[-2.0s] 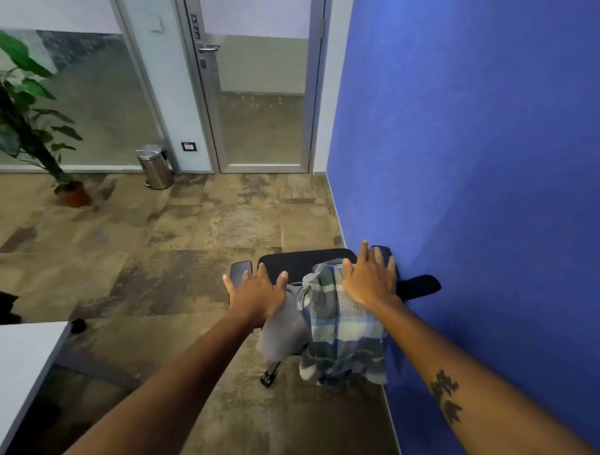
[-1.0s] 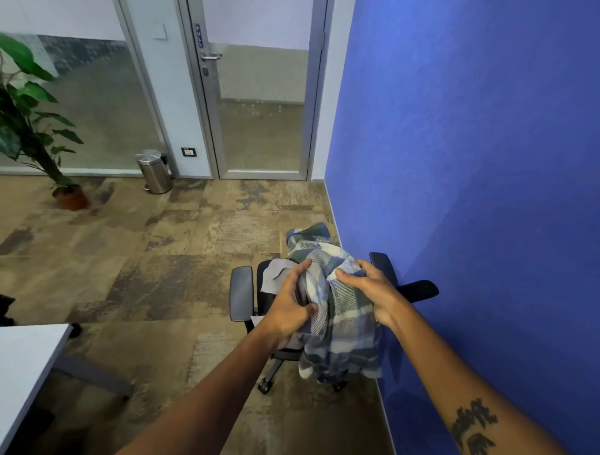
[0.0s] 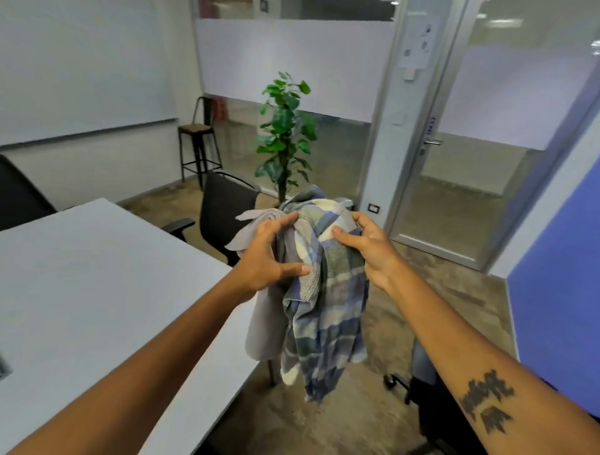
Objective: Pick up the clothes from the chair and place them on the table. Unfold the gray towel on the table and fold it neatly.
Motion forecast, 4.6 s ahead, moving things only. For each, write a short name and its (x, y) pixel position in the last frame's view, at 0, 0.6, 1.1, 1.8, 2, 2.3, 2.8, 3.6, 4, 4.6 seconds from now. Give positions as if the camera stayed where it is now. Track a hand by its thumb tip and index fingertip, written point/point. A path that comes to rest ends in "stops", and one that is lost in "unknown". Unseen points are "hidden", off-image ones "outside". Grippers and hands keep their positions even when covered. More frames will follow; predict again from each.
gray towel: (267, 296) (168, 262) (175, 315) (179, 333) (181, 337) (181, 329) (163, 315) (98, 273) (30, 269) outside
plaid shirt: (326, 291) (220, 239) (223, 307) (219, 297) stops
left hand: (313, 268)/(298, 215) (203, 225)/(184, 187) (204, 323)/(172, 325) (165, 314)/(146, 324) (163, 315)/(143, 324) (159, 301)/(149, 316) (122, 301)/(144, 301) (33, 313)/(32, 309) outside outside
right hand: (332, 230)/(336, 221) (216, 195)/(219, 189) (232, 287)/(237, 275) (170, 315)/(169, 291) (174, 318)/(174, 303) (176, 299)/(171, 301) (146, 266)/(141, 271) (25, 175)/(31, 185) (10, 128)/(15, 132) outside

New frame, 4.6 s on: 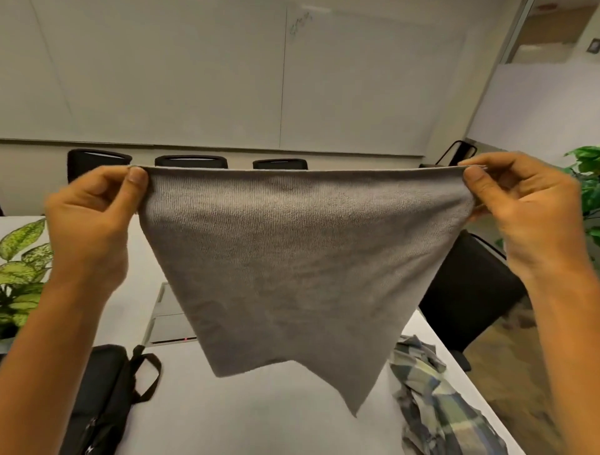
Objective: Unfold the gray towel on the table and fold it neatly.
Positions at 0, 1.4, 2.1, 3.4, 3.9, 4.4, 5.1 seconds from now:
gray towel: (300, 267) (270, 250) (274, 380) (284, 435) (281, 428) stops
left hand: (137, 169)/(146, 168) (195, 229)/(196, 222) outside outside outside outside (250, 435)/(230, 412)
right hand: (470, 170)/(468, 161) (352, 221)/(349, 222) unknown

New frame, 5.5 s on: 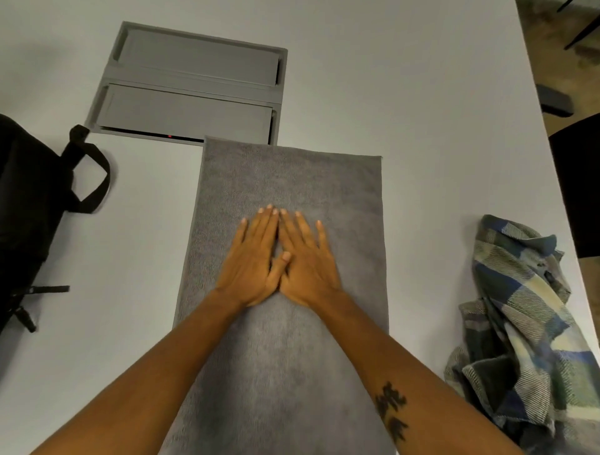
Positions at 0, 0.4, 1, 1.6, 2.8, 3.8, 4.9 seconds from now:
gray towel: (283, 305) (283, 305) (283, 305) (283, 275) (279, 357) (281, 359) (277, 368)
left hand: (287, 249)/(274, 212) (238, 233)/(218, 201) (227, 169)/(204, 141) (231, 154)/(224, 127) (131, 397)/(137, 375) outside (214, 308)/(190, 270)
right hand: (272, 256)/(283, 217) (340, 228)/(366, 203) (353, 175)/(370, 154) (360, 172)/(363, 164) (405, 393)/(406, 376) outside (349, 313)/(366, 279)

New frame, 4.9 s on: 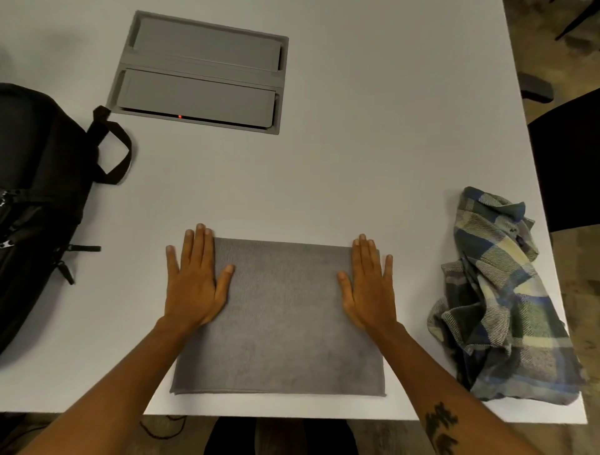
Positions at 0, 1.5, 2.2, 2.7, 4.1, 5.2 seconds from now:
gray towel: (283, 317) (288, 312) (285, 316) (285, 316) (284, 313) (235, 319)
left hand: (228, 266)/(206, 233) (183, 329)/(179, 324) (220, 339)/(232, 315) (265, 306)/(247, 271) (335, 308)/(311, 269) (200, 303)/(186, 276)
right hand: (345, 271)/(360, 242) (390, 339)/(386, 327) (349, 341)/(342, 319) (307, 309)/(325, 275) (362, 310)/(377, 297) (288, 286)/(283, 288)

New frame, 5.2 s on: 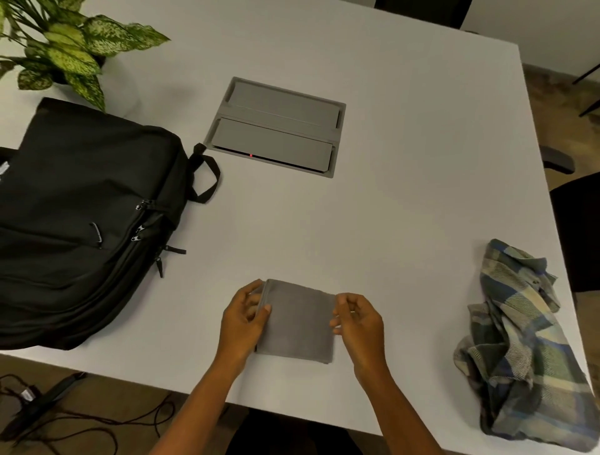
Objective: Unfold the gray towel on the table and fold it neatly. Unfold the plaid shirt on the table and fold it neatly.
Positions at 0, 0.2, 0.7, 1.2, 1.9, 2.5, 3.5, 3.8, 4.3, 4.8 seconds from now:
gray towel: (296, 321) (291, 321) (286, 318) (287, 317) (264, 306) (197, 280) (202, 266) (202, 266) (202, 266) hidden
plaid shirt: (525, 347) (525, 347) (525, 347) (525, 347) (525, 347) (525, 347) (525, 347) (525, 347) (525, 347) (516, 333)
left hand: (268, 305)/(259, 281) (259, 306)/(251, 286) (256, 303)/(255, 279) (278, 309)/(263, 275) (235, 295)/(209, 276) (166, 301)/(141, 306) (158, 337)/(147, 337) (229, 338)/(225, 337) (395, 319)/(401, 314) (519, 302)/(499, 289)
right hand: (342, 299)/(337, 300) (334, 314)/(330, 313) (307, 329)/(319, 301) (297, 326)/(319, 295) (297, 288)/(309, 269) (211, 242)/(208, 221) (250, 253)/(253, 235) (344, 284)/(349, 260) (559, 323)/(561, 313) (538, 300)/(538, 296)

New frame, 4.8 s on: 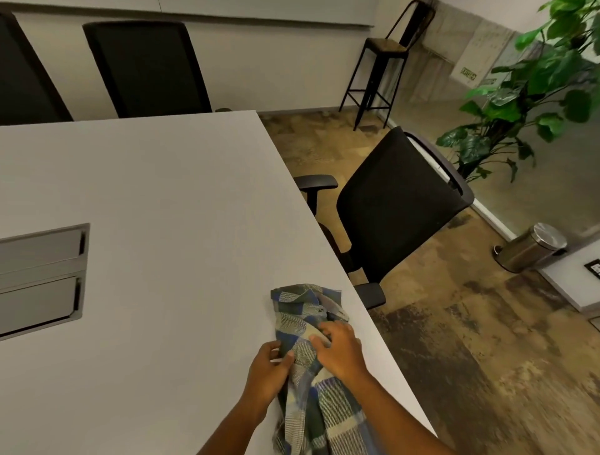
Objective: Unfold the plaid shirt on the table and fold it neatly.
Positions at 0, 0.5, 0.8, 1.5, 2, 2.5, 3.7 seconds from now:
plaid shirt: (317, 375) (331, 360) (319, 369) (304, 378) (303, 416) outside hidden
left hand: (292, 353)/(281, 344) (294, 319)/(298, 333) (267, 325)/(269, 331) (262, 378)/(269, 348) (213, 376)/(259, 340) (68, 390)/(130, 343) (3, 161)/(1, 136)
right hand: (312, 336)/(316, 328) (276, 357)/(273, 358) (352, 328)/(344, 323) (278, 325)/(268, 322) (285, 346)/(259, 342) (318, 327)/(312, 331) unknown

